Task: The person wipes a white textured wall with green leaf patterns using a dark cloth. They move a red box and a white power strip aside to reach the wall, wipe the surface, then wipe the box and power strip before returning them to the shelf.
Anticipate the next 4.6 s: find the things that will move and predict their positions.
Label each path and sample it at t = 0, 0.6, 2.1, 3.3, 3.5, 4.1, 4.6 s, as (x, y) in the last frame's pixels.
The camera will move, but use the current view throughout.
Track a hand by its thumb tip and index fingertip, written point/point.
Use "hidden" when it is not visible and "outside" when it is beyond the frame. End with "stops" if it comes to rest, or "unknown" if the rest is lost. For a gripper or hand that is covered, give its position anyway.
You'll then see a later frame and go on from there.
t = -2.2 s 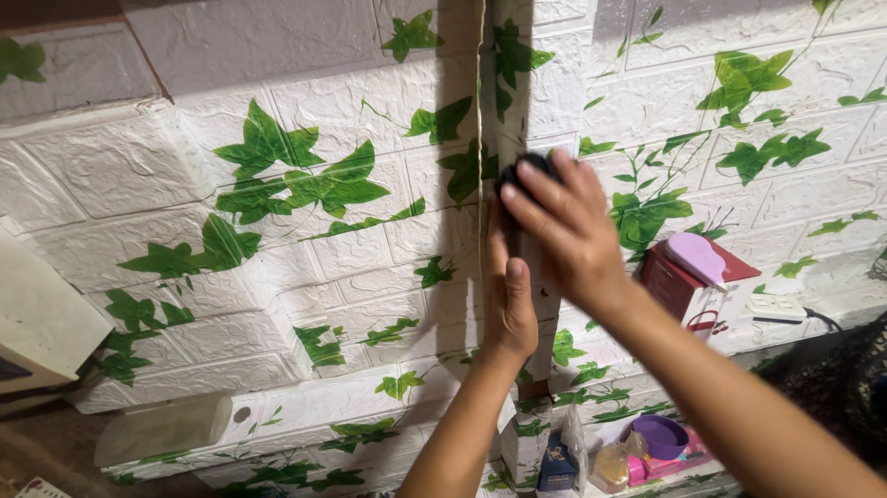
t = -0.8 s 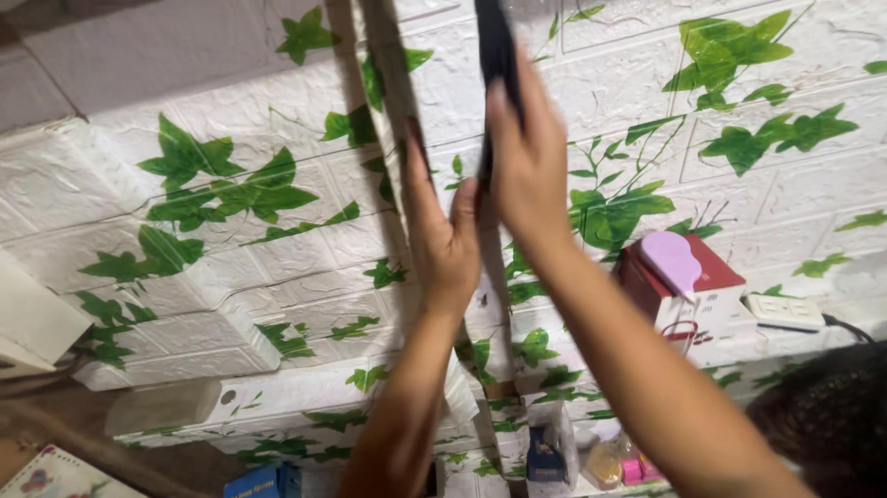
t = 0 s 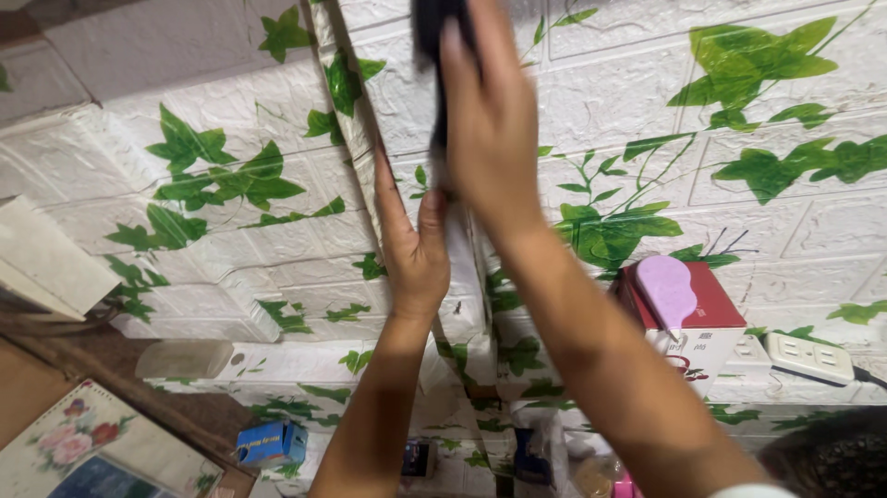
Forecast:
black cloth: (439, 48) (493, 298) (652, 60) (527, 165) (523, 129) (519, 38) (636, 7)
left hand: (432, 193)/(383, 147) (438, 193)/(391, 142) (485, 202)/(386, 146) stops
right hand: (458, 63)/(455, 16) (502, 317)/(498, 276) (620, 131)/(640, 52) (515, 212)/(500, 153) (516, 182)/(504, 119) (520, 93)/(489, 14) (669, 45)/outside

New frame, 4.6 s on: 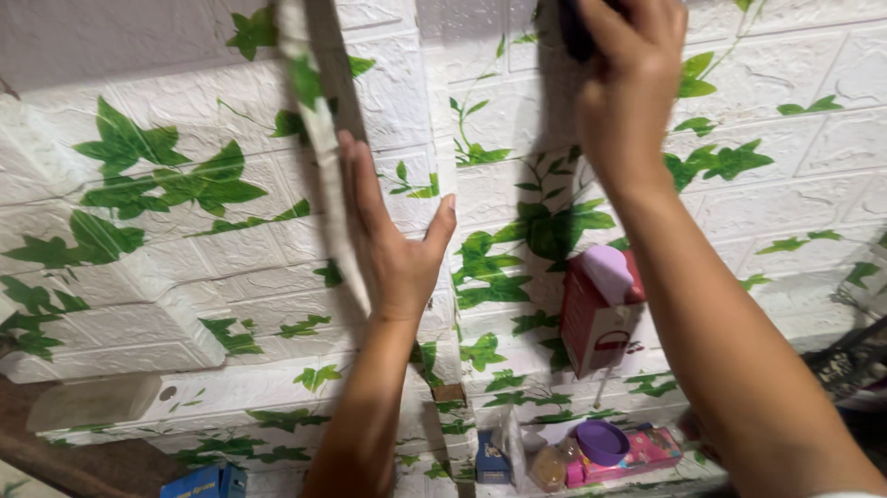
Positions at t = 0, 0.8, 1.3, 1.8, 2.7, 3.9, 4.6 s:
black cloth: (582, 25) (569, 196) (572, 182) (458, 111) (532, 91) (583, 55) (634, 74)
left hand: (453, 200)/(371, 150) (584, 176)/(545, 155) (577, 182)/(562, 147) (527, 72)/(532, 65) (554, 102)/(568, 67) (558, 116)/(581, 35) (639, 80)/(683, 6)
right hand: (607, 57)/outside (779, 273)/(774, 269) (696, 376)/(687, 376) (558, 373)/(546, 360) (534, 346)/(523, 349) (539, 342)/(530, 346) (531, 342)/(520, 337)

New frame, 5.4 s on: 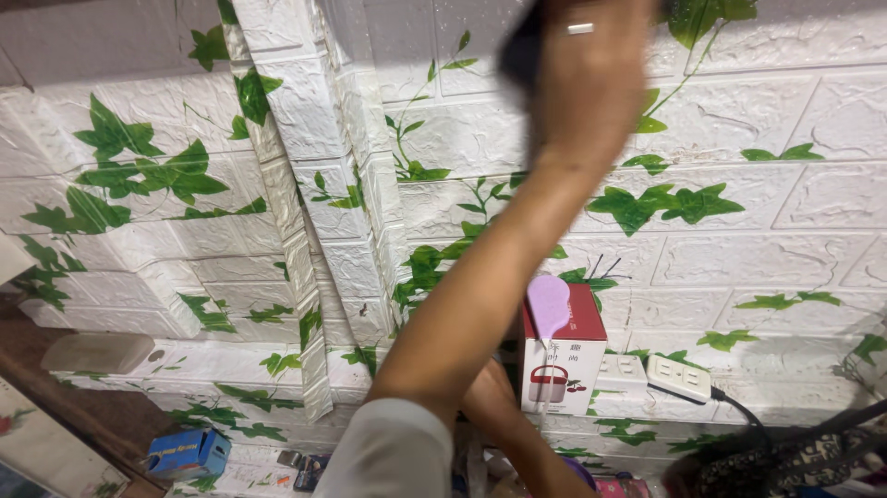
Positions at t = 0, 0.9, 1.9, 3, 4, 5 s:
black cloth: (541, 41) (382, 104) (501, 147) (459, 370) (643, 465) (639, 478)
lilac correction tape dispenser: (549, 304) (549, 304) (549, 304) (549, 304) (549, 304) (542, 366)
left hand: (615, 38)/outside (448, 89)/(449, 68) (515, 161)/(547, 107) (441, 366)/(452, 322) (576, 350)/(508, 292) (518, 360)/(516, 339)
right hand: (439, 368)/(440, 359) (460, 367)/(451, 371) (452, 363)/(442, 354) (501, 406)/(495, 372) (634, 490)/(637, 436) (635, 492)/(639, 436)

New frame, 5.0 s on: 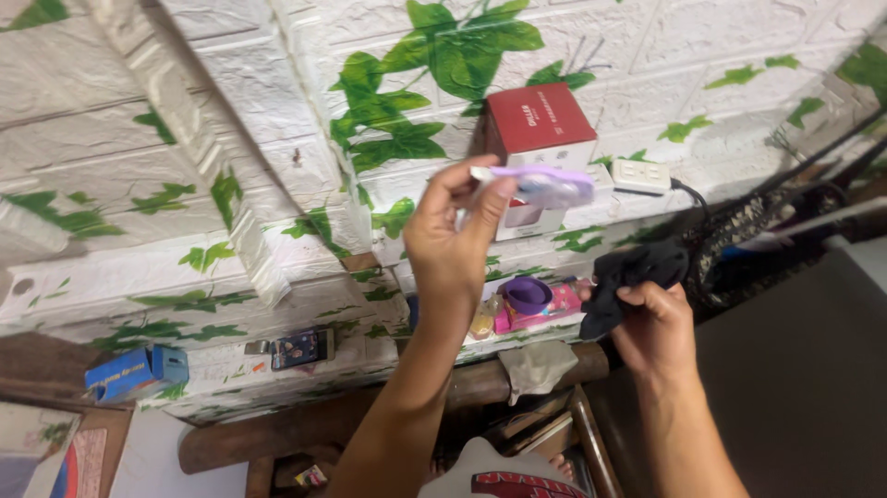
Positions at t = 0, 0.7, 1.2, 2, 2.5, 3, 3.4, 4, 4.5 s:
black cloth: (631, 281) (720, 408) (647, 488) (656, 405) (649, 324) (601, 242) (598, 237) (667, 277) (573, 249)
red and white box: (538, 152) (538, 152) (538, 152) (538, 152) (538, 152) (553, 147) (546, 150) (576, 223) (546, 278)
lilac correction tape dispenser: (541, 185) (695, 345) (640, 448) (622, 448) (598, 449) stops
left hand: (511, 186)/(500, 166) (667, 330)/(658, 282) (652, 361)/(650, 325) (646, 331)/(647, 303) (565, 180)/(484, 99) (553, 179)/(479, 108) (548, 193)/(479, 107) (567, 285)/(534, 167) (589, 309)/(557, 205)
right hand: (629, 294)/(626, 244) (705, 384)/(708, 379) (655, 463)/(653, 473) (681, 369)/(661, 370) (671, 317)/(654, 289) (620, 245)/(606, 185) (618, 237)/(604, 198) (687, 283)/(671, 242) (596, 220)/(592, 160)

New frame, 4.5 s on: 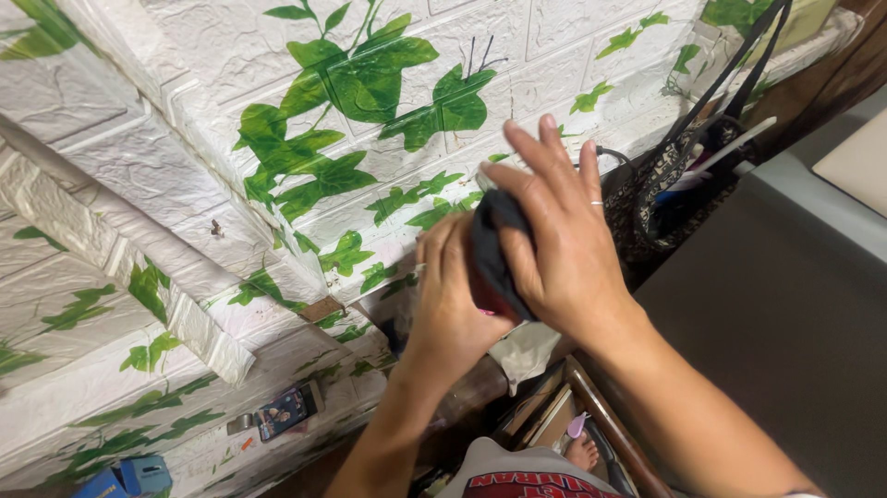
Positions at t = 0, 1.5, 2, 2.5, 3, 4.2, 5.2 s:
black cloth: (499, 252) (588, 303) (569, 226) (496, 343) (616, 230) (550, 277) (549, 218)
red and white box: (485, 284) (504, 280) (529, 323) (504, 267) (541, 300) (485, 269) (505, 275)
left hand: (535, 300)/(475, 214) (455, 246)/(489, 236) (487, 270)/(520, 278) (449, 243)/(499, 244) (476, 254)/(516, 252) (435, 250)/(471, 238) (526, 319)/(449, 230)
right hand: (513, 219)/(492, 165) (613, 287)/(616, 264) (577, 216)/(573, 181) (525, 324)/(501, 284) (637, 199)/(625, 175) (562, 270)/(548, 217) (565, 201)/(559, 157)

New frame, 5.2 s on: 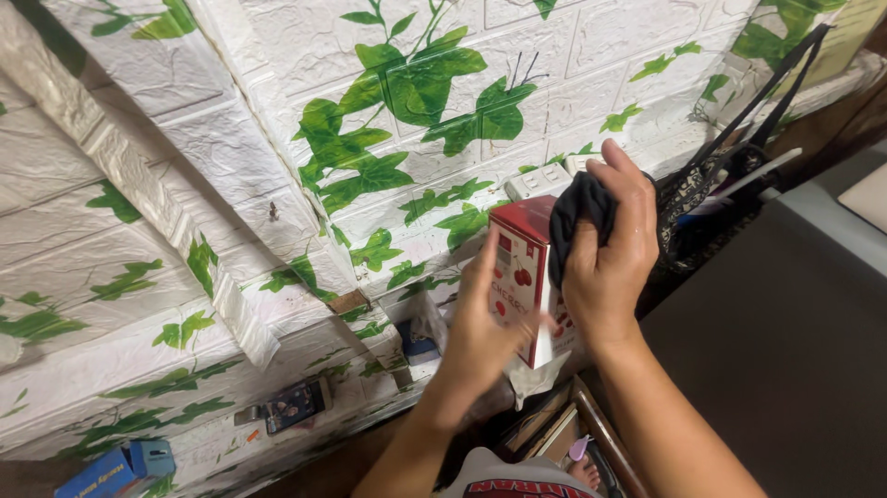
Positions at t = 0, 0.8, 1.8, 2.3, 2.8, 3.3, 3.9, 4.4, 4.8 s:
black cloth: (579, 224) (533, 264) (464, 383) (464, 289) (406, 362) (347, 403) (372, 385) (432, 354) (534, 316)
red and white box: (529, 279) (503, 289) (459, 271) (408, 294) (184, 334) (33, 352) (57, 346) (76, 335) (76, 335)
left hand: (551, 319)/(483, 230) (463, 271)/(501, 266) (406, 271)/(440, 250) (354, 308)/(402, 287) (184, 412)/(86, 375) (126, 347)/outside (168, 344)/outside (234, 326)/(86, 374) (480, 231)/(460, 190)
right hand: (595, 210)/(593, 168) (565, 248)/(554, 173) (486, 358)/(463, 292) (470, 266)/(461, 199) (406, 337)/(399, 289) (338, 372)/(325, 331) (364, 353)/(349, 319) (426, 319)/(411, 301) (542, 272)/(517, 261)

